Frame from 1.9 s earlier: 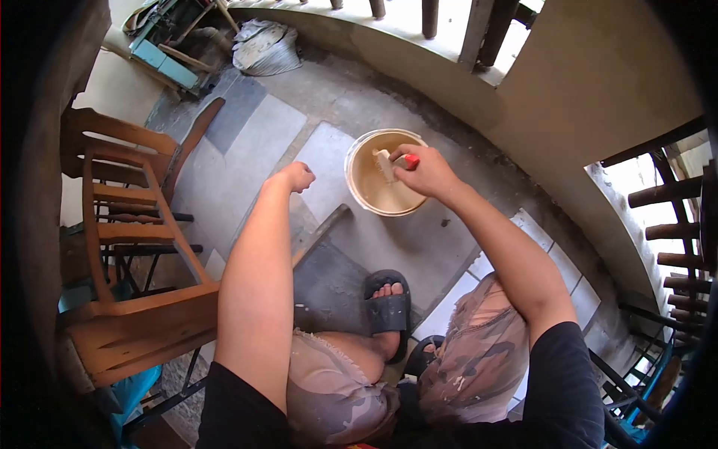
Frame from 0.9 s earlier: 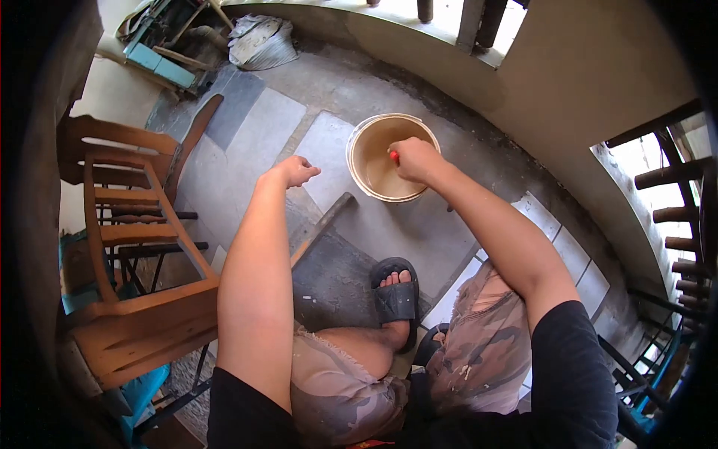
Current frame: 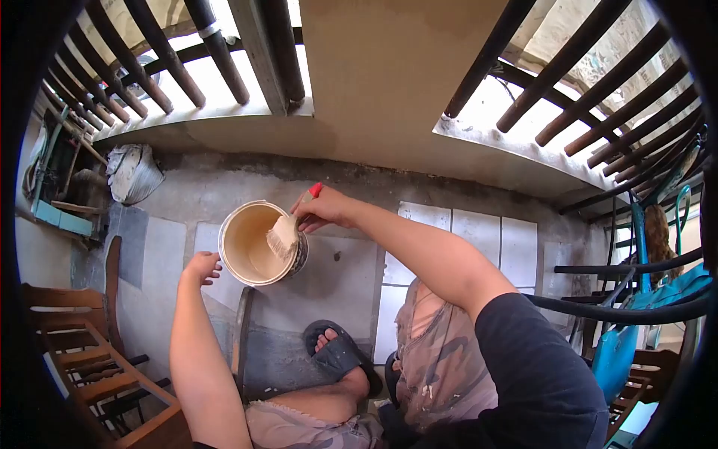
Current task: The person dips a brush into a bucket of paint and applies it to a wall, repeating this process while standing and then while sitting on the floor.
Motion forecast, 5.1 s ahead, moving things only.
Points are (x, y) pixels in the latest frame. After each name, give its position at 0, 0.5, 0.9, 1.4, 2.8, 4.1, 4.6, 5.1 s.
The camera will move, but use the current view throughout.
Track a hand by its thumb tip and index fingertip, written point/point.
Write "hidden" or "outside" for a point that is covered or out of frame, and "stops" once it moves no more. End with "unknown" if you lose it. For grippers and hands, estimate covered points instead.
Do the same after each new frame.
paintbrush with red-tipped handle: (292, 222) (291, 225) (287, 226) (289, 223) (398, 134) (489, 42) (463, 75) (439, 112)
left hand: (218, 256)/(219, 260) (221, 255)/(218, 262) (224, 260)/(215, 257) (224, 259)/(217, 255) (216, 232)/(219, 241) (203, 210)/(215, 215) (203, 208)/(219, 215) (206, 205)/(222, 215)
right hand: (296, 214)/(293, 214) (299, 215)/(295, 214) (294, 218)/(292, 215) (300, 213)/(296, 211) (420, 137)/(418, 131) (490, 68)/(480, 57) (464, 108)/(457, 93) (445, 136)/(438, 123)

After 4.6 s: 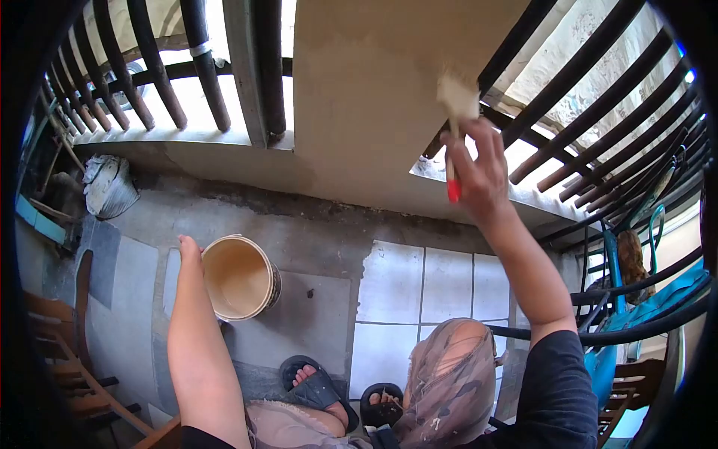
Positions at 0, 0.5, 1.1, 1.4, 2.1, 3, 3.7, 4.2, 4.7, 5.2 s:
paintbrush with red-tipped handle: (457, 123) (426, 155) (402, 167) (420, 93) (408, 103) (395, 179) (389, 196) (450, 101) (440, 120) (376, 175)
right hand: (454, 156)/(451, 141) (429, 179)/(424, 167) (407, 197)/(397, 189) (418, 135)/(412, 124) (409, 140)/(400, 131) (400, 210)/(397, 204) (398, 214)/(388, 205) (445, 140)/(438, 129) (440, 149)/(432, 138) (382, 202)/(376, 195)

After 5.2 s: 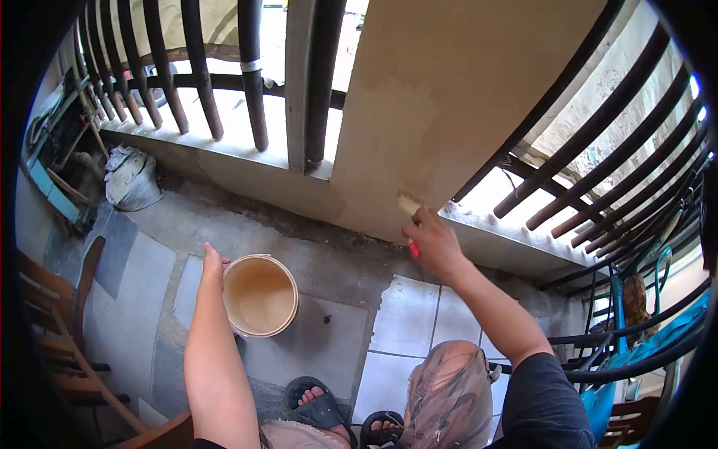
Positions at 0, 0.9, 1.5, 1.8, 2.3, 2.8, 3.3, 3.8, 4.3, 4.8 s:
paintbrush with red-tipped handle: (412, 216) (337, 231) (254, 294) (255, 289) (288, 278) (296, 286) (295, 286) (294, 285) (294, 284) (293, 280)
left hand: (203, 241)/(221, 255) (203, 246)/(224, 258) (204, 262)/(210, 284) (197, 278)/(197, 292) (198, 280)/(204, 306) (207, 279)/(211, 302) (213, 282)/(214, 302) (220, 294)/(211, 305) stops
right hand: (415, 241)/(410, 234) (346, 247)/(339, 240) (258, 297)/(257, 295) (260, 293)/(258, 291) (292, 275)/(294, 272) (303, 276)/(303, 275) (304, 278)/(303, 275) (304, 276)/(304, 273) stops

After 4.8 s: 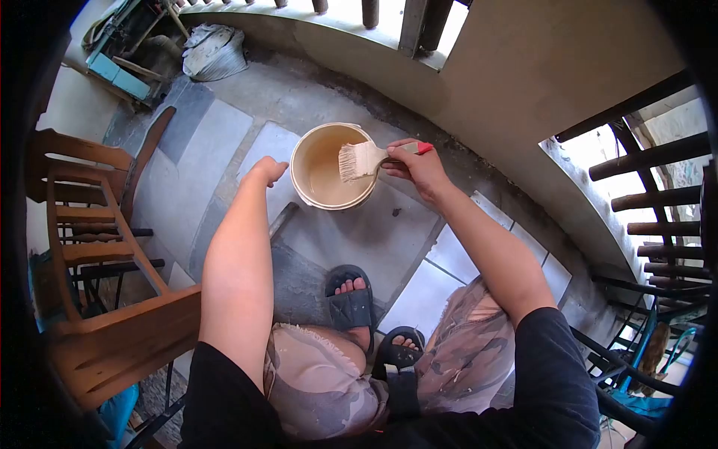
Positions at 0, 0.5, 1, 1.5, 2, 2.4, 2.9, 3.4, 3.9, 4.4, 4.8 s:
paintbrush with red-tipped handle: (378, 156) (380, 157) (376, 158) (382, 153) (544, 45) outside outside (473, 44) outside (560, 10) (516, 81)
right hand: (391, 149)/(390, 147) (393, 151)/(392, 149) (390, 153)/(389, 150) (394, 150)/(392, 148) (540, 54)/(549, 41) (513, 5)/outside (499, 16)/(491, 6) (466, 72)/(462, 64) outside (563, 37)/(556, 18) (514, 110)/(508, 99)

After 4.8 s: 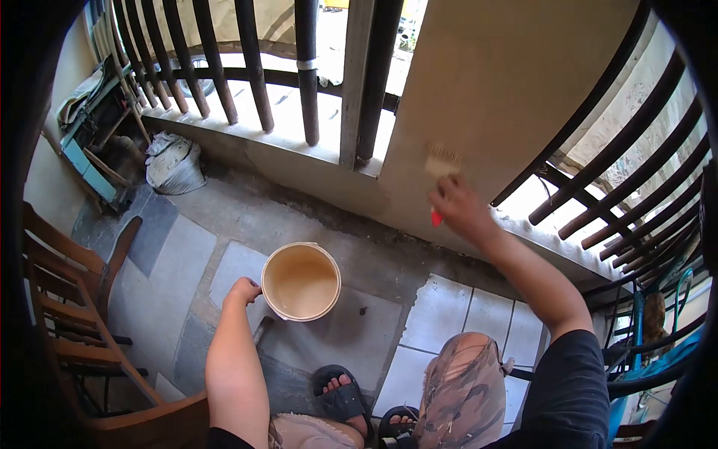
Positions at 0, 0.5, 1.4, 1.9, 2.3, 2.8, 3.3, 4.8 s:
paintbrush with red-tipped handle: (441, 177) (443, 146) (401, 126) (392, 189) (456, 75) (460, 56) (464, 141) (471, 19)
right hand: (444, 203)/(436, 196) (441, 176)/(435, 169) (410, 145)/(397, 136) (393, 207)/(387, 199) (449, 109)/(442, 98) (453, 93)/(446, 80) (467, 167)/(462, 157) (459, 51)/(452, 40)

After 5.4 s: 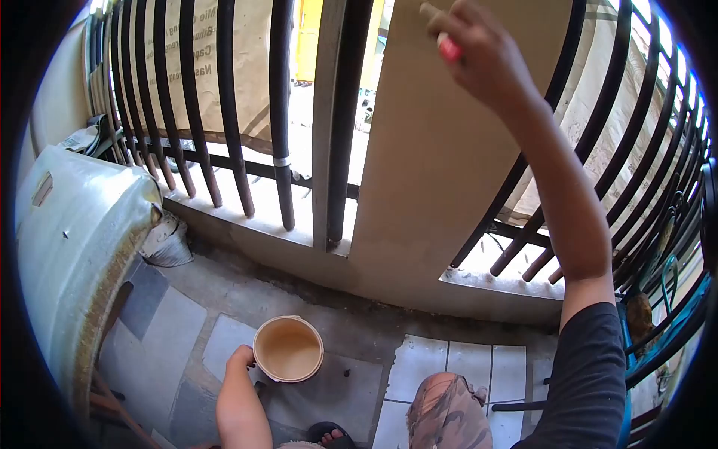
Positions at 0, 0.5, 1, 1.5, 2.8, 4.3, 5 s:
paintbrush with red-tipped handle: (438, 25) (456, 65) (460, 162) (439, 259) (464, 259) (409, 266) (402, 318)
left hand: (259, 357)/(259, 360) (256, 358)/(255, 364) (254, 358)/(251, 365) (256, 358)/(255, 362) (257, 358)/(257, 361) (249, 360)/(246, 367) (236, 341)/(231, 351)
right hand: (449, 42)/(444, 33) (458, 85)/(446, 69) (465, 174)/(459, 161) (445, 277)/(439, 270) (468, 271)/(467, 267) (413, 283)/(409, 278) (400, 318)/(402, 311)

